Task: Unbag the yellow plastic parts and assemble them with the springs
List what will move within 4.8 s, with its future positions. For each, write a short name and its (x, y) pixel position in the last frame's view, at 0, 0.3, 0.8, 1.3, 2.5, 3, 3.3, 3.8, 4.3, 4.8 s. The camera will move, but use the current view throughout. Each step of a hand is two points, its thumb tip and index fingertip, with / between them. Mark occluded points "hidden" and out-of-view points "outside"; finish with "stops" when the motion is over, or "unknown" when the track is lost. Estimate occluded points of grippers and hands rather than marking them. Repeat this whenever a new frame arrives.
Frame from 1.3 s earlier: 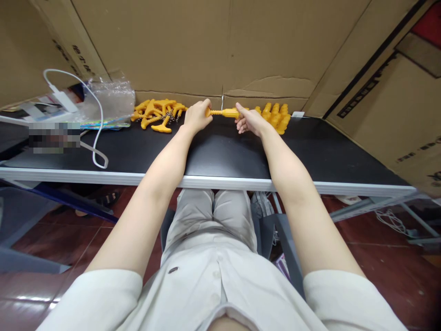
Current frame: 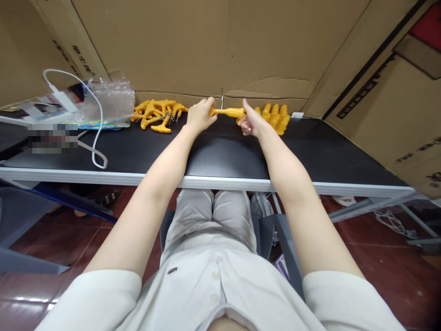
yellow corkscrew with sleeve: (227, 112) (227, 111) (224, 113) (224, 113) (226, 114) (227, 113) (227, 112) (247, 100) (236, 109) (236, 115)
right hand: (240, 91)/(235, 119) (238, 91)/(232, 116) (231, 107)/(231, 112) (231, 107)/(232, 112) (232, 104)/(233, 113) (234, 100)/(235, 114) (234, 98)/(235, 111) (251, 94)/(252, 95) (236, 121)/(231, 109) (234, 126)/(232, 114)

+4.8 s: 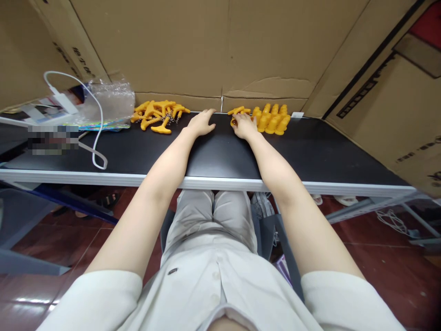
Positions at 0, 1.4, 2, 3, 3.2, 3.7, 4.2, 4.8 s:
yellow corkscrew with sleeve: (236, 116) (227, 116) stops
yellow T-handle with metal spiral: (163, 128) (163, 128) (163, 128) (163, 128) (158, 125) (164, 95) (172, 103) (199, 123)
yellow plastic sleeve: (261, 125) (261, 125) (257, 129) (230, 134) (229, 134) (230, 133) (229, 132) (227, 128)
left hand: (212, 125)/(215, 111) (213, 127)/(216, 115) (214, 128)/(215, 125) (168, 127)/(160, 126) (162, 128)/(156, 129) (160, 103)/(159, 106) (178, 99)/(176, 95) (198, 126)/(204, 123)
right hand: (234, 126)/(232, 115) (239, 126)/(236, 113) (256, 121)/(254, 116) (226, 132)/(224, 131) (226, 131)/(224, 131) (225, 131)/(224, 131) (226, 131)/(223, 131) (224, 131)/(224, 121)

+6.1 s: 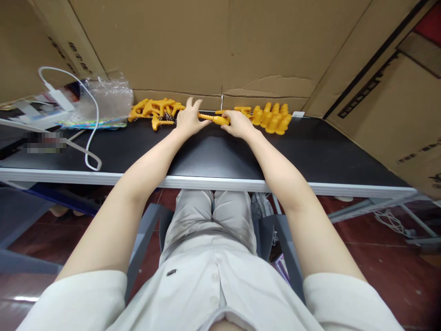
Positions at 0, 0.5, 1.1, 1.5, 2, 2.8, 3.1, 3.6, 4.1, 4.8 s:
left hand: (208, 122)/(203, 101) (202, 118)/(205, 108) stops
right hand: (222, 127)/(218, 118) (224, 120)/(223, 107) (221, 101)/(228, 117) (220, 115)/(227, 113) (221, 100)/(228, 121) (224, 92)/(225, 119) (227, 89)/(225, 120) (224, 113)/(227, 109) (222, 101)/(227, 115) (225, 100)/(229, 116)

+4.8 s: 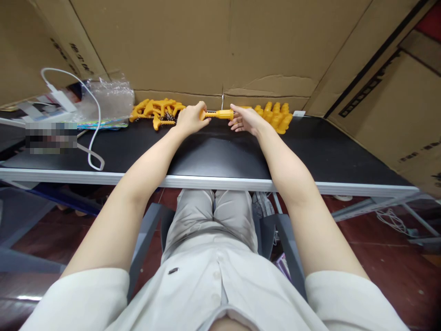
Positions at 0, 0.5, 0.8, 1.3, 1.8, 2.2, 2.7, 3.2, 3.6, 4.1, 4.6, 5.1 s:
yellow T-handle with metal spiral: (207, 115) (207, 115) (207, 115) (207, 114) (219, 103) (219, 108) (220, 113) (223, 112) stops
yellow plastic sleeve: (225, 114) (225, 114) (226, 114) (227, 114) (237, 107) (232, 112) (228, 120) stops
left hand: (207, 121)/(206, 110) (208, 121)/(207, 110) (208, 121)/(207, 110) (208, 121)/(208, 110) (208, 122)/(210, 96) (207, 123)/(209, 101) (208, 124)/(209, 105) (207, 124)/(209, 108) (208, 125)/(210, 110) (208, 125)/(210, 111) (208, 125)/(210, 116) (208, 124)/(209, 117)
right hand: (225, 99)/(230, 115) (224, 96)/(229, 117) (228, 95)/(228, 116) (228, 96)/(229, 116) (242, 98)/(240, 104) (225, 117)/(226, 109) (225, 125)/(222, 115) (225, 122)/(226, 112) (227, 120)/(226, 112) (229, 123)/(225, 116) (248, 111)/(249, 103) (253, 116)/(253, 115)

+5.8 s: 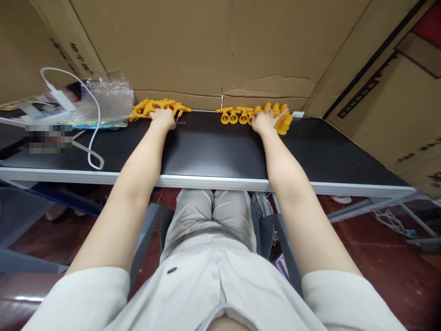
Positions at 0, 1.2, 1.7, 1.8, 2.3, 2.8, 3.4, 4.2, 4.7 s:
yellow T-handle with metal spiral: (165, 122) (175, 97) (178, 97) (178, 95) (193, 101) (201, 113) (203, 119) stops
yellow plastic sleeve: (265, 121) (249, 98) (237, 104) (236, 104) (232, 109) (231, 110) (233, 118) (234, 117) (224, 114)
left hand: (197, 119)/(169, 118) (181, 94)/(177, 92) (188, 94)/(184, 95) (186, 94)/(182, 93) (195, 106)/(191, 101) (198, 122)/(199, 113) (200, 125)/(202, 120) (201, 125)/(203, 119) (202, 121)/(204, 118)
right hand: (253, 116)/(254, 116) (241, 101)/(243, 88) (234, 109)/(233, 103) (234, 110)/(232, 104) (228, 115)/(227, 108) (228, 116)/(226, 110) (235, 123)/(229, 118) (236, 121)/(230, 116) (222, 122)/(224, 110)

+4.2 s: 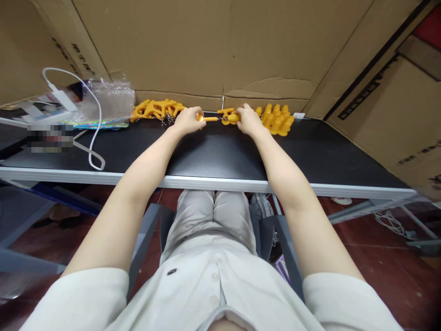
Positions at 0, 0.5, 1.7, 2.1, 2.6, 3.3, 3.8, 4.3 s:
yellow T-handle with metal spiral: (204, 119) (205, 116) (207, 113) (206, 114) (205, 114) (205, 115) (205, 115) (221, 114)
yellow plastic sleeve: (234, 118) (225, 114) (229, 113) (228, 113) (225, 114) (224, 114) (225, 113) (237, 111)
left hand: (202, 125)/(203, 120) (203, 122)/(205, 118) (204, 118)/(206, 112) (204, 119)/(206, 112) (205, 120)/(206, 111) (207, 121)/(204, 112) (205, 122)/(206, 112) (203, 119)/(205, 103)
right hand: (236, 122)/(231, 117) (223, 123)/(225, 111) (226, 95)/(230, 116) (227, 101)/(228, 114) (222, 108)/(226, 113) (221, 107)/(226, 113) (223, 107)/(229, 112) (234, 98)/(241, 98)

